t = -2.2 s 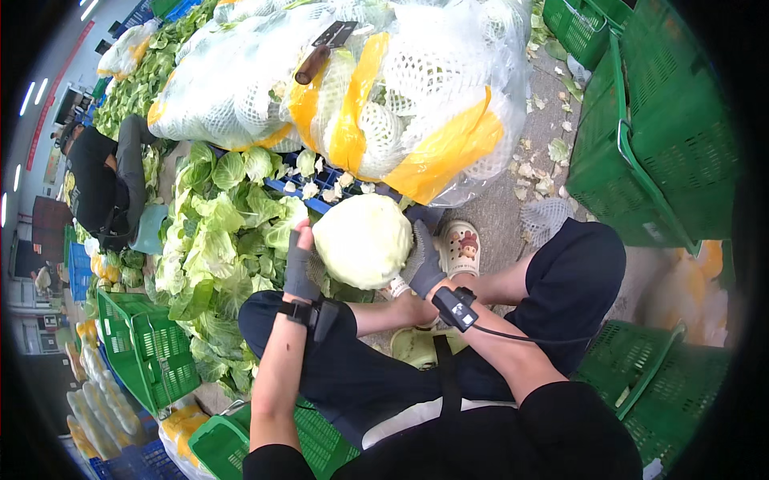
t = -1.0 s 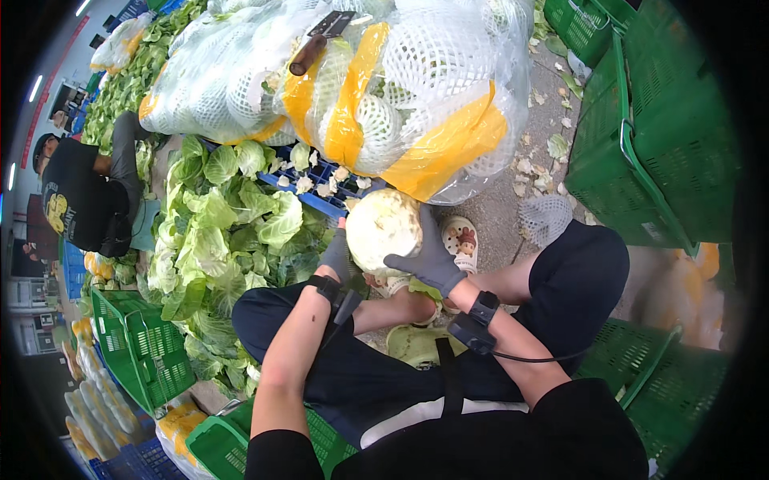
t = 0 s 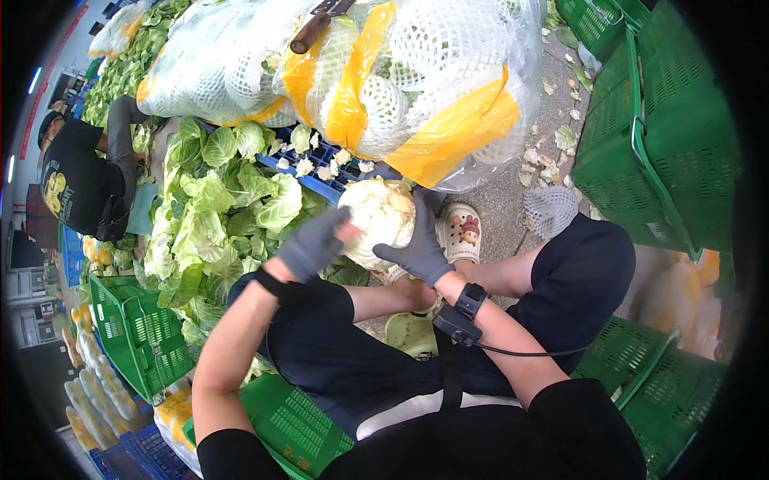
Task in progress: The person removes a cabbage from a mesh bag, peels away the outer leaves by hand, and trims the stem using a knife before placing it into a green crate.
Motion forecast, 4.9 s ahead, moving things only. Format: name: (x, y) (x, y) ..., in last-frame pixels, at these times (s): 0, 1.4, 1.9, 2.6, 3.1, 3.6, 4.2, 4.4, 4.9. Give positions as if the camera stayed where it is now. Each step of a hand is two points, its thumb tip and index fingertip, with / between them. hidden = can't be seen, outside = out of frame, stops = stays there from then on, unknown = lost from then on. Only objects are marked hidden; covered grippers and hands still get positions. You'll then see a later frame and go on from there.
large pale cabbage: (377, 221) (376, 210) (359, 213) (372, 218) (366, 212) (299, 256) (161, 283) (210, 294) (234, 291)
wooden-handled slotted knife: (321, 18) (318, 52) (370, 165) (429, 222) (409, 200) (353, 222) (156, 245) (205, 256) (232, 258)
left hand: (353, 231)/(344, 219) (380, 233)/(335, 185) (354, 220)/(328, 190) (371, 214)/(348, 180) (379, 204)/(331, 173) (310, 252)/(252, 218) (147, 290)/(140, 288) (198, 284)/(184, 289) (221, 293)/(204, 295)
right hand: (375, 250)/(418, 191) (337, 77)/(344, 82) (388, 214)/(398, 180) (440, 275)/(450, 252) (394, 240)/(405, 230) (343, 277)/(346, 259) (179, 281)/(181, 259) (223, 289)/(224, 272) (259, 273)/(264, 257)

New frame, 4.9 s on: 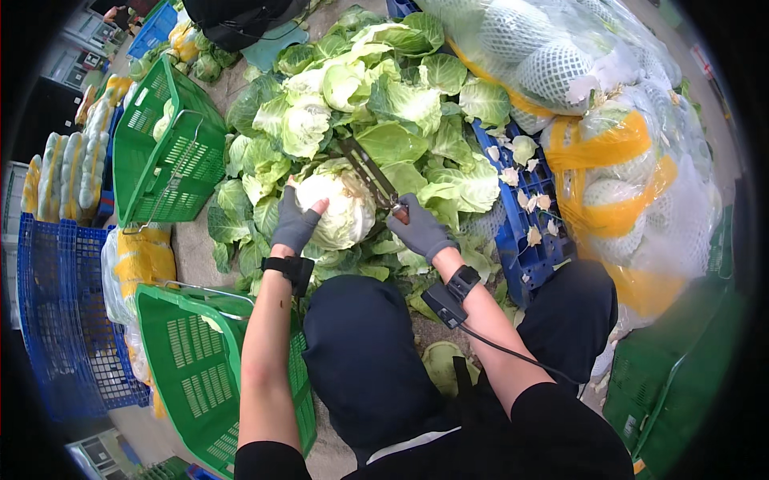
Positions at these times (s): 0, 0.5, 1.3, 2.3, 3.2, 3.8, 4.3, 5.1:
large pale cabbage: (335, 208) (340, 218) (345, 219) (342, 226) (347, 224) (358, 230) (389, 239) (355, 189)
wooden-handled slotted knife: (376, 182) (356, 215) (369, 192) (354, 213) (358, 212) (408, 202) (440, 215) (476, 184)
left hand: (325, 201)/(293, 181) (351, 242)/(307, 202) (361, 242)/(312, 210) (353, 252)/(304, 218) (367, 251)/(312, 219) (317, 242)/(329, 235) (364, 230)/(356, 232) (317, 238)/(302, 146)
right hand: (390, 220)/(401, 208) (382, 241)/(388, 231) (391, 221)/(396, 212) (388, 235)/(389, 222) (393, 224)/(396, 214) (396, 234)/(402, 227) (414, 246)/(419, 243) (437, 192)/(428, 182)

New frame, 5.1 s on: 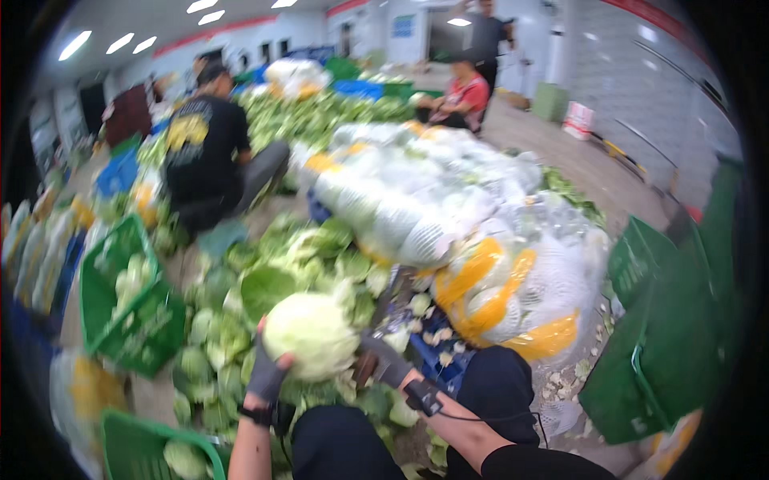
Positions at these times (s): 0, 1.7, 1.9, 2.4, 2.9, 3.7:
wooden-handled slotted knife: (382, 326) (509, 240) (447, 206) (443, 218) stops
small green cabbage: hidden hidden (492, 320) (494, 326) (495, 333) (529, 321)
white foam mesh sleeve: hidden hidden (492, 320) (493, 327) (494, 333) (527, 322)
left hand: (293, 359)/(273, 314) (513, 277)/(500, 268) (445, 237)/(431, 226) (514, 305)/(524, 297) (486, 344)/(486, 322) (518, 329)/(514, 325)
right hand: (360, 340)/(353, 337) (517, 257)/(508, 260) (527, 288)/(529, 293) (489, 304)/(480, 306) (500, 302)/(493, 313) (535, 321)/(526, 310)

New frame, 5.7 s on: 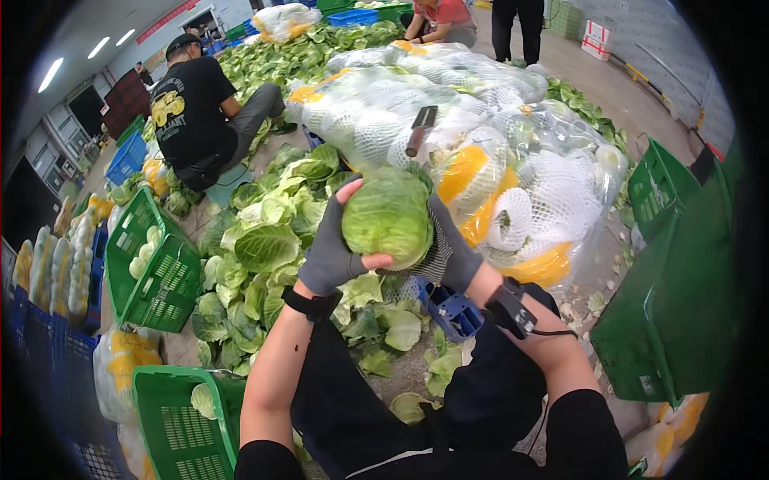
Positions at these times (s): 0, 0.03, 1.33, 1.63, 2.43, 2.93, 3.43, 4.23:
small green cabbage: (388, 218) (383, 219) (362, 214) (370, 217) (372, 251) (371, 230) (377, 221) (369, 255)
dark green cabbage leaf: hidden hidden (329, 205) (343, 216) (245, 236) hidden hidden hidden
left hand: (382, 240)/(351, 178) (378, 242)/(344, 179) (341, 226)/(341, 203) (358, 239)/(336, 212) (282, 213)/(304, 206) (372, 254)/(344, 205) (386, 240)/(350, 201) (329, 222)/(343, 226)
right hand: (436, 194)/(395, 199) (429, 199)/(387, 201) (403, 207)/(373, 223) (407, 203)/(379, 210) (409, 228)/(379, 235) (406, 208)/(376, 212) (420, 198)/(391, 199) (399, 216)/(367, 227)

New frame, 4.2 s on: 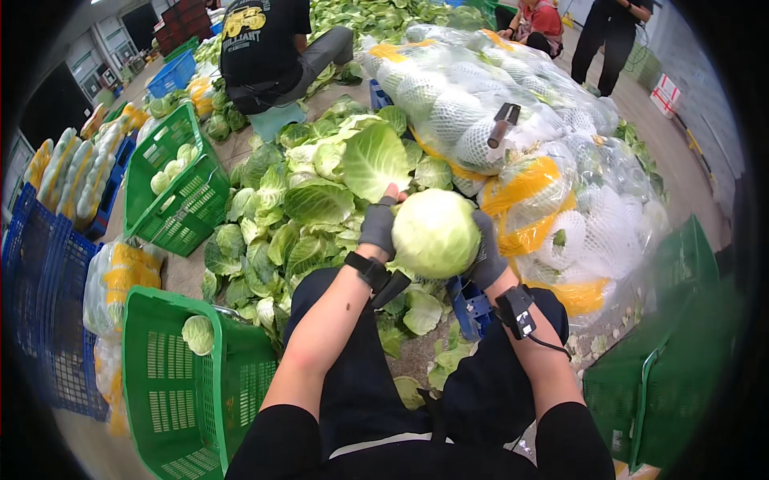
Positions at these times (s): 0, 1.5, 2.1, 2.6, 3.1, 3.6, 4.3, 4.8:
small green cabbage: (435, 233) (451, 205) (475, 191) (454, 200) (458, 189) (451, 195) (458, 187) (463, 203)
left hand: (394, 186)/(406, 194) (437, 210)/(439, 188) (431, 200)/(415, 161) (426, 199)/(403, 152) (450, 226)/(442, 175) (445, 221)/(419, 179) (420, 184)/(381, 157) (448, 237)/(440, 190)
right hand: (478, 204)/(435, 203) (477, 200)/(465, 180) (515, 187)/(477, 169) (499, 188)/(459, 176) (502, 186)/(462, 173) (491, 185)/(456, 175) (487, 190)/(485, 171) (501, 190)/(466, 178)

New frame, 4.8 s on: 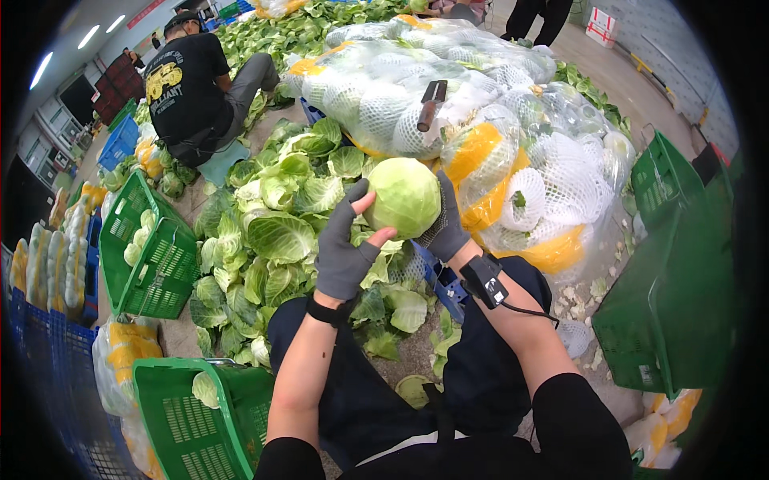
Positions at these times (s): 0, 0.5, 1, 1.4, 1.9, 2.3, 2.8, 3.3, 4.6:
wooden-handled slotted knife: (431, 106) (431, 106) (431, 106) (431, 106) (431, 106) (431, 106) (431, 106) (431, 106) (353, 192)
small green cabbage: (401, 198) (405, 191) (398, 212) (402, 200) (384, 208) (390, 209) (387, 215) (396, 203) (309, 301)
small pale cabbage leaf: hidden hidden hidden hidden hidden hidden (374, 216) (434, 282) hidden
left hand: (393, 238)/(371, 194) (381, 215)/(367, 188) (357, 208)/(357, 199) (379, 218)/(381, 207) (384, 221)/(361, 171) (392, 233)/(382, 195) (388, 244)/(369, 200) (414, 283)/(422, 253) (317, 310)/(294, 294)
right hand: (439, 173)/(402, 171) (435, 177)/(409, 167) (434, 184)/(400, 180) (435, 179)/(406, 174) (418, 181)/(382, 186) (419, 176)/(379, 181) (416, 187)/(378, 196) (431, 182)/(393, 186) (367, 199)/(369, 207)

